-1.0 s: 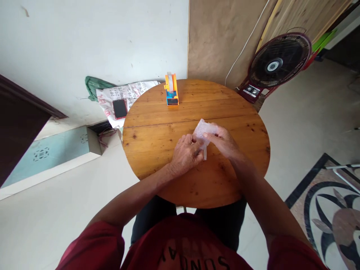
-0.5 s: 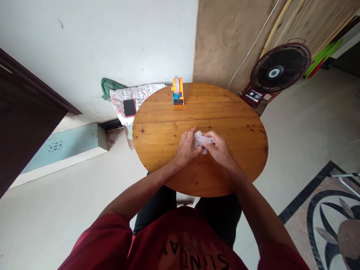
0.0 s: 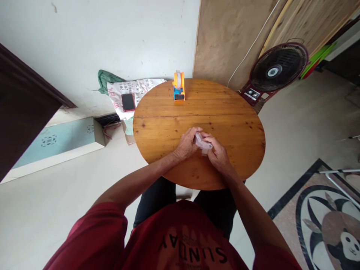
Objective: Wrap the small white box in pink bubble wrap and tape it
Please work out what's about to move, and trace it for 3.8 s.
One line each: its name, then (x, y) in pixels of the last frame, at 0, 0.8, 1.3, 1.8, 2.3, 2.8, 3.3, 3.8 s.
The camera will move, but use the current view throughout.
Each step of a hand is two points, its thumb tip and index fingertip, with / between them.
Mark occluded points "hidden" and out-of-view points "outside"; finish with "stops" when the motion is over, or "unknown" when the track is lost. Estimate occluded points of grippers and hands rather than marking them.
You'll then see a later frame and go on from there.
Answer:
small white box in pink bubble wrap: (202, 143) (200, 146) (203, 133) (199, 129) (198, 130) (198, 131) (197, 132) (200, 131)
left hand: (202, 142)/(201, 130) (196, 150)/(201, 141) (201, 136)/(198, 135) unknown
right hand: (206, 147)/(201, 142) (205, 152)/(199, 145) (204, 139)/(203, 129) (202, 136)/(205, 120) (201, 137)/(201, 127) (200, 137)/(198, 127) (201, 132)/(197, 129) (205, 129)/(206, 122)

